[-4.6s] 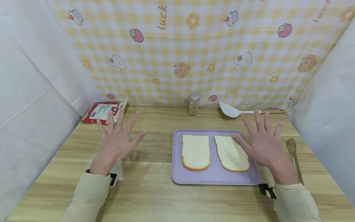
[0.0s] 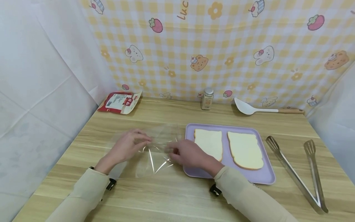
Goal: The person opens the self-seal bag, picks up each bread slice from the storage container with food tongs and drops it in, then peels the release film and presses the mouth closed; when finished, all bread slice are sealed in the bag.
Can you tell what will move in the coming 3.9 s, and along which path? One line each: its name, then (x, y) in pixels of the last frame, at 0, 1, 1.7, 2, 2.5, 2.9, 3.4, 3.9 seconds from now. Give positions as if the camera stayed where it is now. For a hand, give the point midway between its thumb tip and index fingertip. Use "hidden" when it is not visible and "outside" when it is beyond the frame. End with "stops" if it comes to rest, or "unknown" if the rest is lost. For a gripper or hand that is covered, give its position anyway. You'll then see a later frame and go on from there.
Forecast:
left hand: (147, 143) (148, 143) (140, 145) (141, 146) (136, 139) (132, 135) (131, 133) (130, 131)
right hand: (165, 154) (163, 157) (164, 161) (164, 161) (161, 158) stops

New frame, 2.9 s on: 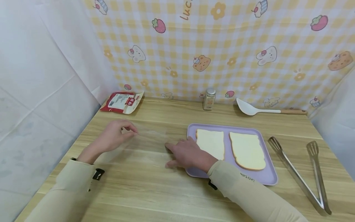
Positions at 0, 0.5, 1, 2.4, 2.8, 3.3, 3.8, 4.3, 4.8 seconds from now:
metal food tongs: (307, 176) (307, 176) (307, 176) (307, 176) (307, 176) (307, 176) (307, 176) (301, 172) (303, 171)
right hand: (164, 158) (163, 157) (163, 158) (164, 158) (172, 149) (241, 138) (303, 165) (309, 174) (310, 175)

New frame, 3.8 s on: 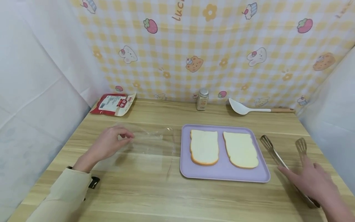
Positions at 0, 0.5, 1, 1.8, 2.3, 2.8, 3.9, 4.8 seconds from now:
metal food tongs: (294, 171) (293, 170) (295, 169) (284, 162) (236, 173) (218, 177) (218, 175) (218, 172)
right hand: (293, 162) (298, 170) (300, 171) (280, 158) (237, 168) (216, 171) (216, 167) (215, 169)

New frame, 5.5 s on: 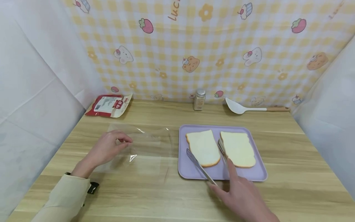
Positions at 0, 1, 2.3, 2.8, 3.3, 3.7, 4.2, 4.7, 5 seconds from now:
metal food tongs: (221, 175) (220, 174) (223, 172) (225, 169) (216, 170) (207, 171) (200, 169) (195, 167) (191, 166)
white bread slice: (203, 148) (203, 147) (203, 141) (198, 140) (188, 149) (176, 156) (168, 158) (163, 157) (158, 158)
right hand: (217, 172) (219, 174) (223, 173) (225, 173) (219, 178) (211, 179) (204, 174) (198, 170) (193, 168)

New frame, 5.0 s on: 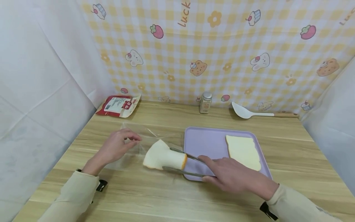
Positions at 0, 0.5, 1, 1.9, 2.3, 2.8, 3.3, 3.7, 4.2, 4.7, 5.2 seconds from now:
metal food tongs: (195, 166) (189, 164) (182, 163) (177, 160) (173, 160) (169, 158) (167, 155) (166, 155) (166, 154) (167, 155) (175, 154)
white bread slice: (164, 157) (157, 157) (151, 156) (144, 152) (141, 154) (138, 152) (136, 152) (137, 152) (137, 151) (140, 152) (142, 153)
right hand: (198, 169) (191, 168) (184, 166) (177, 162) (172, 161) (170, 159) (167, 156) (168, 157) (166, 154) (168, 154) (173, 153)

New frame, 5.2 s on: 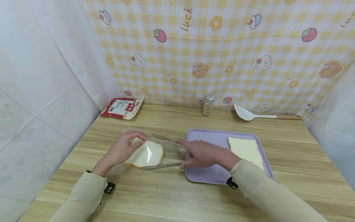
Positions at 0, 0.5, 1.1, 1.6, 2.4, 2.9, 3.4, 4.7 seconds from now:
metal food tongs: (177, 155) (189, 157) (207, 161) (228, 158) (258, 167) (263, 179) stops
right hand: (176, 154) (189, 157) (209, 163) (229, 159) (259, 171) (267, 182) (265, 185) (262, 179)

